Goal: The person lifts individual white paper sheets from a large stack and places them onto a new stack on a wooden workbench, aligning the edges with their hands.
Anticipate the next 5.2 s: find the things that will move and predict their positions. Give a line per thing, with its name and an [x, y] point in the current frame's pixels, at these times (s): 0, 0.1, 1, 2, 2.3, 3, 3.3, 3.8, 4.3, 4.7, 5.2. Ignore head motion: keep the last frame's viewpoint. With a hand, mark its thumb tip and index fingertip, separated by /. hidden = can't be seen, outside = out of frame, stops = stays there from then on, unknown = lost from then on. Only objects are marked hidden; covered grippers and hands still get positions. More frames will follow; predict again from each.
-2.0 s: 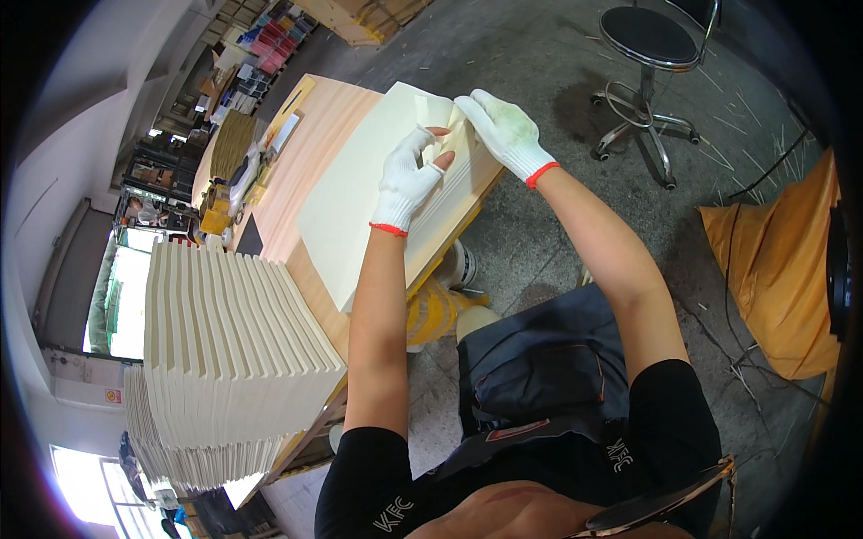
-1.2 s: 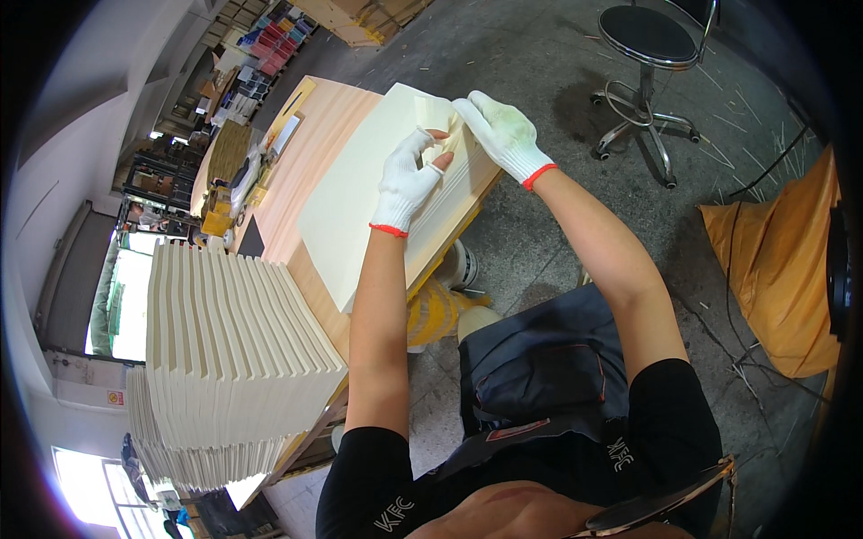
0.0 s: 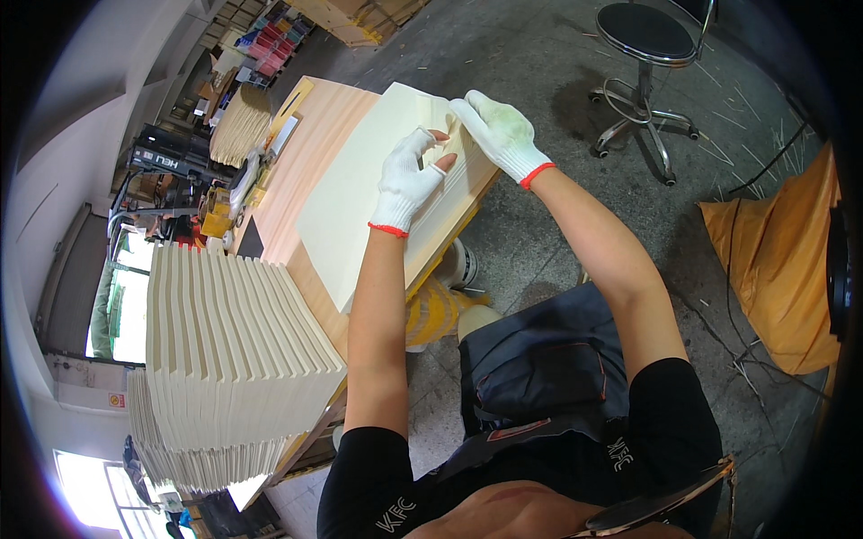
bundle of white paper sheets: [369, 189] [369, 189] [369, 189] [369, 190] [369, 190] [371, 188] [371, 187] [371, 189] [259, 179] [210, 261] [207, 264]
left hand: [448, 157]/[441, 140] [448, 159]/[440, 139] [438, 149]/[442, 134] [446, 158]/[444, 134] [440, 152]/[443, 135] [442, 158]/[444, 139] [448, 162]/[442, 141] [440, 174]/[429, 122] [275, 185]/[270, 178] [210, 266]/[198, 262] [197, 262]/[192, 260]
right hand: [455, 106]/[468, 115] [455, 106]/[468, 115] [455, 105]/[470, 117] [454, 105]/[470, 116] [455, 106]/[470, 118] [457, 105]/[469, 116] [458, 105]/[470, 116] [463, 181]/[449, 148] [463, 190]/[444, 146] [357, 321]/[338, 259] [363, 313]/[341, 260]

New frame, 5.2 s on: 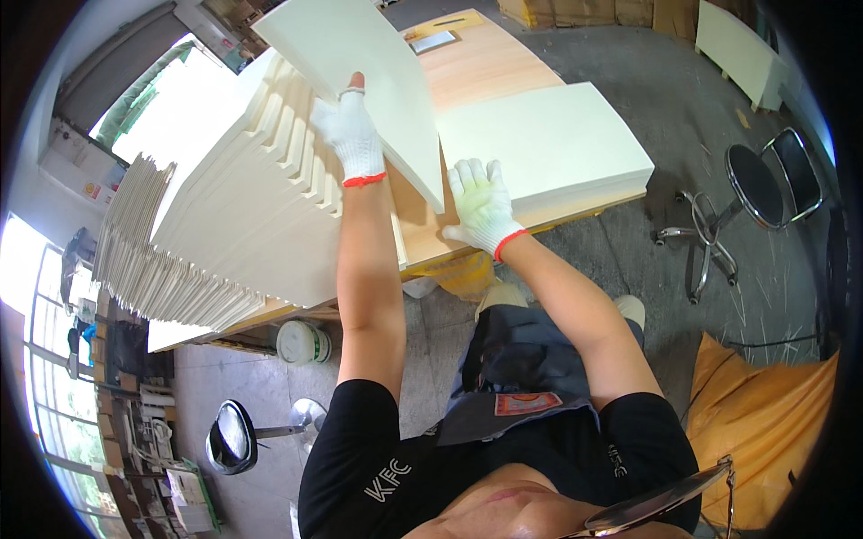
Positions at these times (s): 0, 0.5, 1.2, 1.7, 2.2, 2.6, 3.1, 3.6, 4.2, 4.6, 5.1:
bundle of white paper sheets: [364, 81] [369, 29] [245, 9] [245, 105] [233, 118] [234, 115] [229, 119] [225, 93] stops
bundle of white paper sheets: [542, 141] [542, 141] [542, 141] [542, 141] [542, 141] [542, 141] [542, 141] [542, 141] [542, 141] [525, 133] [522, 137]
left hand: [356, 72]/[344, 68] [360, 42]/[334, 30] [91, 130]/[96, 110] [166, 190]/[169, 186] [174, 221]/[164, 213] [175, 220]/[163, 225] [172, 224]/[156, 239] [154, 214]/[162, 209] [515, 192]/[535, 184] [585, 148]/[595, 145] [594, 153]/[603, 146]
right hand: [447, 228]/[461, 171] [433, 177]/[460, 116] outside [242, 82]/[279, 52] [242, 123]/[249, 96] [252, 114]/[259, 91] [248, 117]/[250, 97] [261, 138]/[264, 101] [660, 145]/[663, 147] [626, 156]/[640, 156] [633, 133]/[628, 148]

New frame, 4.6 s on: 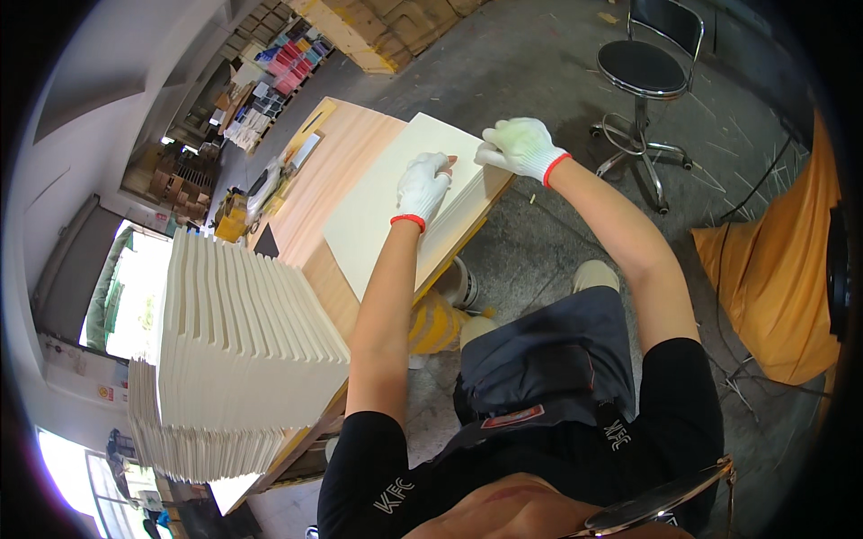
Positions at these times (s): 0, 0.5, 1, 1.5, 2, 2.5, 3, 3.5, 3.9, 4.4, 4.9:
left hand: [443, 175]/[452, 164] [451, 173]/[457, 160] [460, 176]/[457, 157] [464, 181]/[460, 160] [461, 177]/[460, 157] [452, 169]/[456, 153] [465, 181]/[459, 162] [461, 179]/[459, 163] [457, 173]/[458, 159] [463, 183]/[459, 166] [445, 167]/[450, 148]
right hand: [479, 155]/[495, 143] [470, 131]/[482, 144] stops

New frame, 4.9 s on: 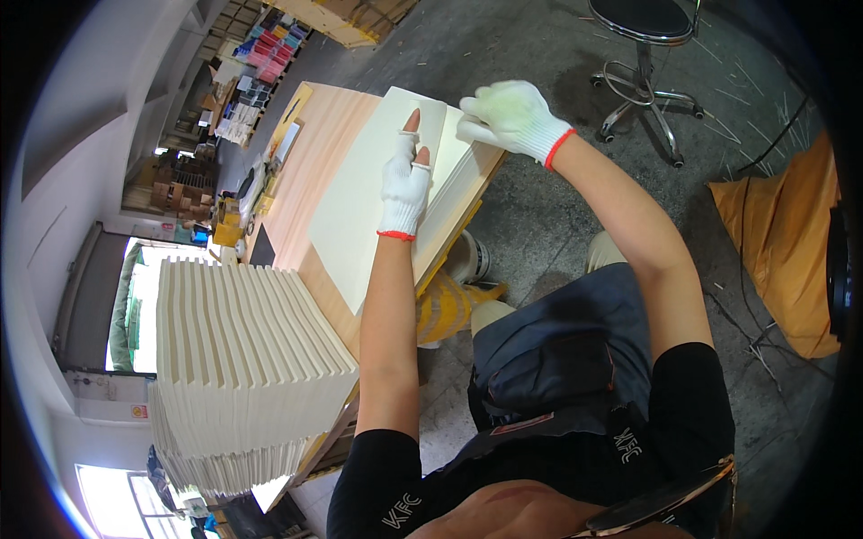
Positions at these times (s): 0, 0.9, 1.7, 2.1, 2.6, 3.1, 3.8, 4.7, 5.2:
left hand: [423, 149]/[427, 124] [449, 161]/[439, 137] [446, 159]/[440, 138] [445, 159]/[439, 136] [440, 156]/[438, 137] [439, 153]/[435, 130] [441, 158]/[439, 141] [443, 158]/[440, 140] [450, 162]/[443, 142]
right hand: [459, 127]/[479, 114] [451, 105]/[461, 111] stops

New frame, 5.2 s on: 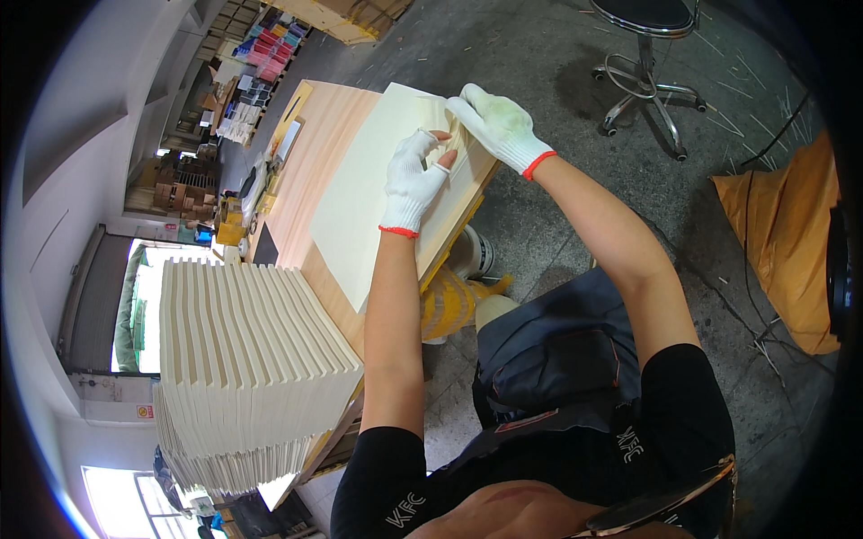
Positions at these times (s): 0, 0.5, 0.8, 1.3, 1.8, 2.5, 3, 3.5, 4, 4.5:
bundle of white paper sheets: [378, 190] [378, 191] [378, 190] [377, 190] [376, 190] [353, 173] [235, 264] [233, 256] [226, 176] [123, 254]
left hand: [453, 157]/[445, 137] [441, 149]/[441, 126] [451, 157]/[445, 137] [445, 155]/[443, 137] [448, 153]/[447, 129] [369, 171]/[358, 166] [224, 289]/[223, 284] [212, 277]/[217, 277] [196, 264]/[160, 255] [108, 395]/[98, 378]
right hand: [452, 104]/[468, 107] [450, 104]/[467, 107] [452, 103]/[467, 108] [453, 103]/[468, 107] [457, 123]/[470, 113] [469, 183]/[444, 156] [379, 310]/[360, 254] [378, 312]/[352, 260] [331, 265]/[295, 212] [81, 237]/[75, 218]

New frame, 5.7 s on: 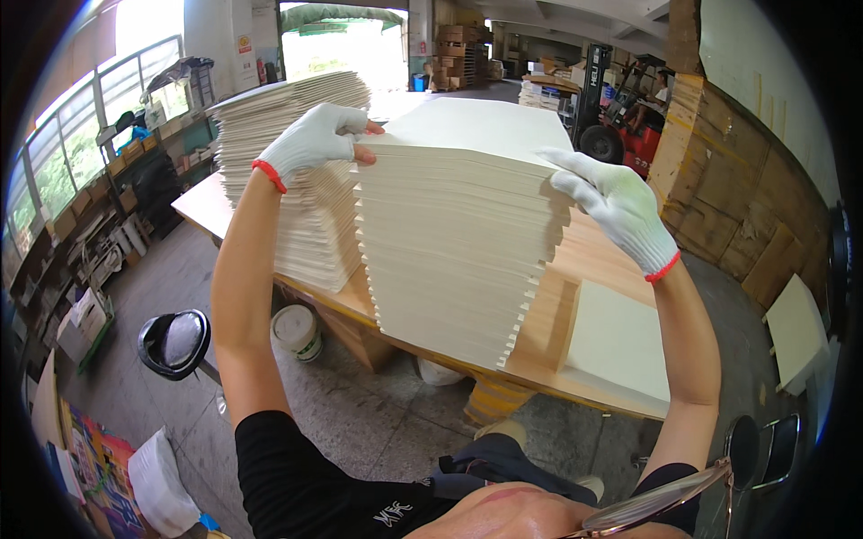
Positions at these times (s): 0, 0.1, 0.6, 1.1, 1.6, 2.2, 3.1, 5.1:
left hand: [374, 162]/[379, 133] [376, 162]/[379, 135] [369, 161]/[376, 132] [367, 162]/[372, 137] [372, 127]/[367, 133] [391, 117]/[395, 75] [308, 195]/[275, 179] [654, 375]/[659, 368]
right hand: [560, 180]/[553, 158] [563, 180]/[555, 155] [559, 182]/[554, 161] [559, 184]/[555, 165] [543, 194]/[562, 175] [574, 294]/[590, 251] [647, 386]/[658, 372] [677, 390]/[684, 401]

